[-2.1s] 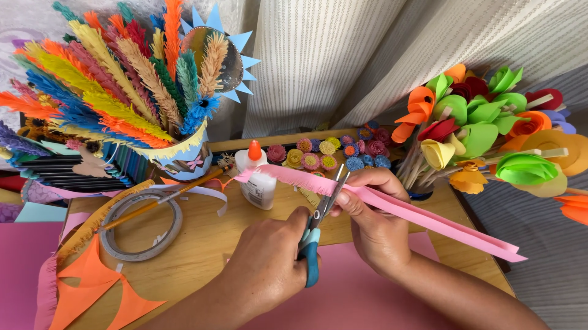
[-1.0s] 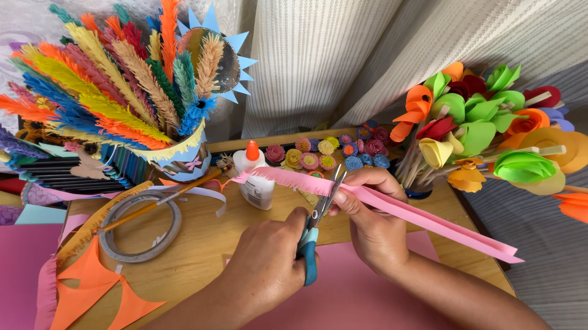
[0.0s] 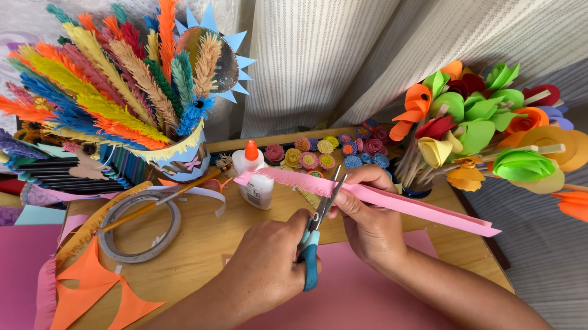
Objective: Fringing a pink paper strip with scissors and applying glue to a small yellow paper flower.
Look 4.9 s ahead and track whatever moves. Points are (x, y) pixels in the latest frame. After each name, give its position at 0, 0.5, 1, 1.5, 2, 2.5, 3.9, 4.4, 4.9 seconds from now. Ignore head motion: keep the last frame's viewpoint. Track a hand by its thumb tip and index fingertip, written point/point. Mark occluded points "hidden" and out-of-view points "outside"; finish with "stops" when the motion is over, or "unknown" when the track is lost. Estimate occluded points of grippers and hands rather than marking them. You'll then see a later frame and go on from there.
left hand: (311, 258)/(304, 240) (312, 264)/(307, 245) (311, 261)/(305, 240) (313, 258)/(304, 239) (310, 256)/(303, 238) (304, 254)/(302, 238) stops

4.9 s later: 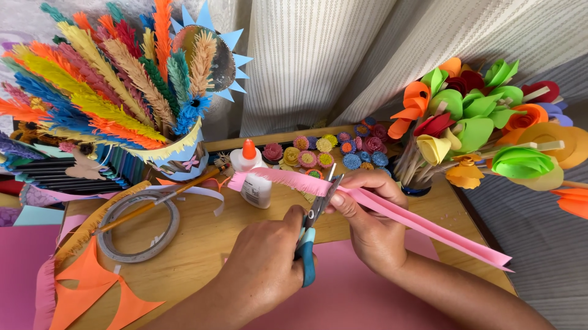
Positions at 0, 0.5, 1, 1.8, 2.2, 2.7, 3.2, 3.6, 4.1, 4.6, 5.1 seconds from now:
left hand: (298, 254)/(296, 235) (308, 255)/(301, 235) (308, 258)/(300, 237) (308, 254)/(303, 233) (311, 261)/(323, 222) (310, 265)/(321, 229) (312, 260)/(306, 240) (311, 263)/(318, 231) (312, 259)/(306, 238) (311, 258)/(307, 237) (308, 251)/(302, 235)

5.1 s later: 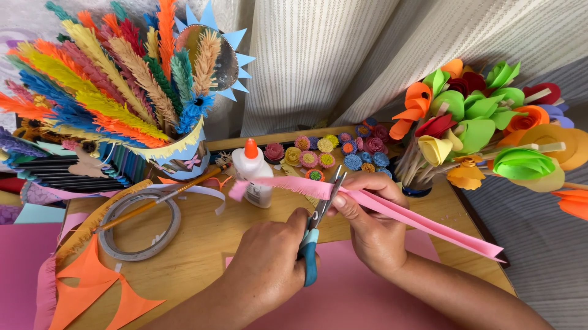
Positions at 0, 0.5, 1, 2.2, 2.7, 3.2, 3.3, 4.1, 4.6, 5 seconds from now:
long folded pink paper strip: (371, 203) (372, 203) (372, 204) (404, 187) (399, 186) (383, 193) (382, 193) (378, 195) (383, 199) (382, 200)
left hand: (308, 250)/(302, 234) (312, 267)/(308, 243) (311, 266)/(310, 239) (314, 263)/(315, 233) (316, 263)/(313, 232) (313, 264)/(310, 233) (312, 261)/(306, 235) (315, 261)/(308, 241) stops
right hand: (336, 198)/(346, 190) (334, 203)/(346, 191) (333, 202)/(345, 192) (351, 182)/(358, 177) (353, 185)/(358, 176) (339, 196)/(345, 182) (336, 197)/(343, 185) (333, 197)/(344, 189) stops

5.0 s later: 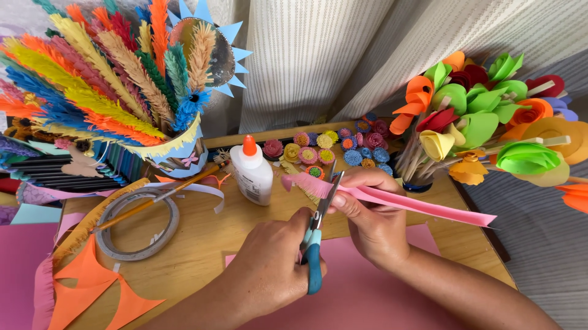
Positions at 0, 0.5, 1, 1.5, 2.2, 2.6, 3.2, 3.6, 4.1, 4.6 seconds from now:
teal-handled scissors: (315, 228) (317, 231) (316, 229) (316, 229) (317, 226) (318, 229) (315, 223) (314, 222) (312, 222) (277, 191)
long folded pink paper strip: (386, 198) (385, 196) (391, 204) (392, 206) (392, 201) (387, 200) (395, 202) (394, 201) (411, 183) (407, 201)
short fringed pink paper piece: hidden hidden hidden hidden hidden hidden hidden hidden (300, 201) (303, 249)
left hand: (316, 261)/(308, 242) (318, 265)/(312, 240) (313, 262)/(307, 240) (313, 262)/(306, 241) (315, 258)/(311, 237) (315, 264)/(313, 240) (309, 252)/(304, 231) (307, 249)/(303, 230) (315, 262)/(306, 242) (285, 240)/(271, 219)
right hand: (336, 197)/(345, 189) (340, 196)/(351, 186) (339, 200)/(351, 191) (338, 201)/(350, 190) (338, 196)/(348, 187) (339, 200)/(351, 190) (338, 195)/(349, 185) (338, 195)/(349, 187) (341, 176)/(344, 168) (317, 200)/(320, 194)

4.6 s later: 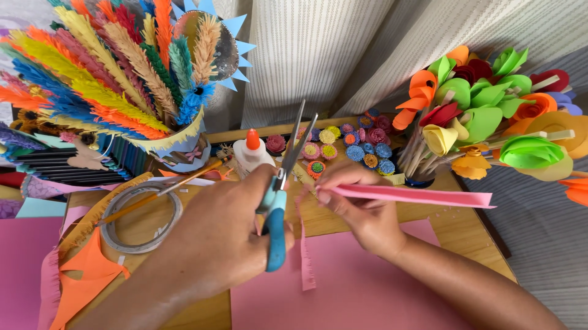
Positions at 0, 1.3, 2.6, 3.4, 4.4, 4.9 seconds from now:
teal-handled scissors: (280, 186) (242, 236) (201, 243) stops
long folded pink paper strip: (411, 195) (260, 301) stops
white glue bottle with orange cap: (253, 156) (253, 156) (253, 156) (253, 156) (253, 156) (277, 164)
small yellow paper flower: hidden (389, 191) (323, 210) (317, 197) (330, 173) (326, 173)
left hand: (288, 235)/(273, 215) (210, 236)/(216, 220) (324, 225)/(318, 205) (309, 204)/(317, 188) (265, 179)/(284, 156) (261, 161)/(264, 154)
right hand: (319, 195)/(322, 190) (417, 194)/(404, 188) (326, 209)/(325, 201) (324, 208)/(331, 192) (320, 181)/(331, 161) (317, 184)/(327, 164)

